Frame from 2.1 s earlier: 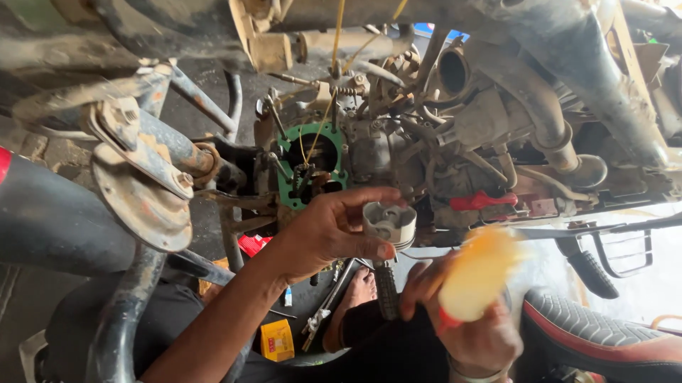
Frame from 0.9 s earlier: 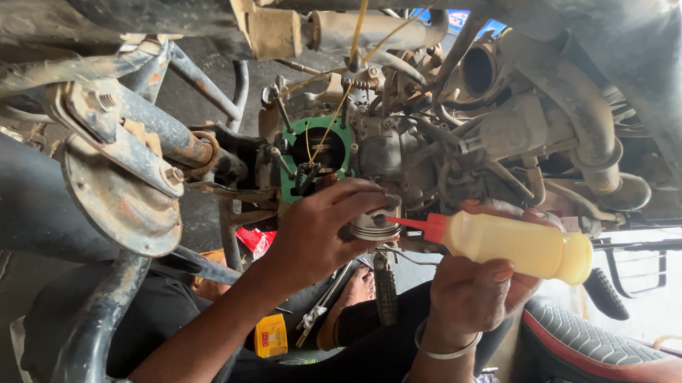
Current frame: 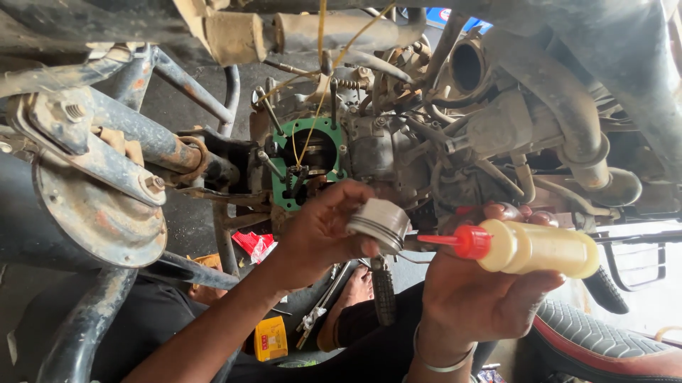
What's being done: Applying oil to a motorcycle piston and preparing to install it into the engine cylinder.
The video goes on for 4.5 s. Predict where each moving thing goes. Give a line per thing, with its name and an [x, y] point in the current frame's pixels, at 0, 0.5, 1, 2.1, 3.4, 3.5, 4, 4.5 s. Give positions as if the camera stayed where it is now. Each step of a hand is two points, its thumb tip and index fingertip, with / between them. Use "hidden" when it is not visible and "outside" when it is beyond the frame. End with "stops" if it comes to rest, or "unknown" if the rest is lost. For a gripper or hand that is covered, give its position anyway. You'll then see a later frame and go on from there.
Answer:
silver motorcycle piston: [379, 224] [366, 210] [369, 208] [369, 212] [378, 199] [378, 198] [371, 192] [367, 192]
oil squeeze bottle with red nozzle: [524, 248] [526, 268] [497, 255] [482, 271] [482, 261] [482, 262] [461, 278] [449, 272]
left hand: [372, 249]/[379, 205] [339, 204]/[382, 194] [340, 192]/[388, 200] [354, 224]/[380, 179] [351, 220]/[370, 164] [352, 221]/[370, 166] [350, 220]/[364, 162] [359, 218]/[362, 170]
right hand: [563, 282]/[540, 237] [541, 298]/[543, 240] [493, 280]/[525, 232] [462, 290]/[525, 251] [460, 262]/[523, 249] [456, 261]/[523, 247] [428, 273]/[508, 262] [415, 262]/[499, 256]

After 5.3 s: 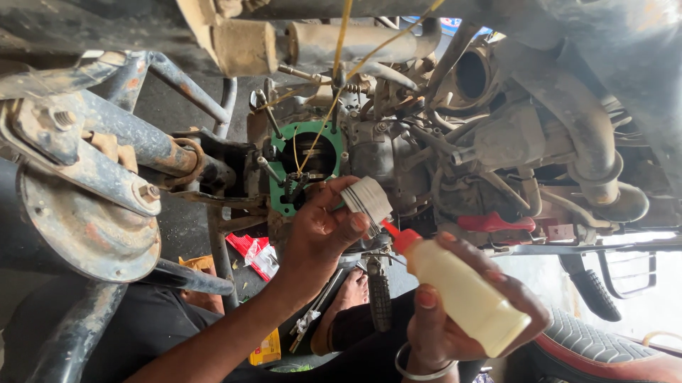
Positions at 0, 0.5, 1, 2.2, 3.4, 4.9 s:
oil squeeze bottle with red nozzle: [460, 292] [446, 300] [436, 312] [435, 311] [429, 314] [439, 311]
right hand: [439, 285]/[509, 280] [416, 290]/[495, 294] [404, 295]/[480, 301] [396, 293]/[478, 307] [391, 293]/[465, 298] [396, 298]/[474, 292]

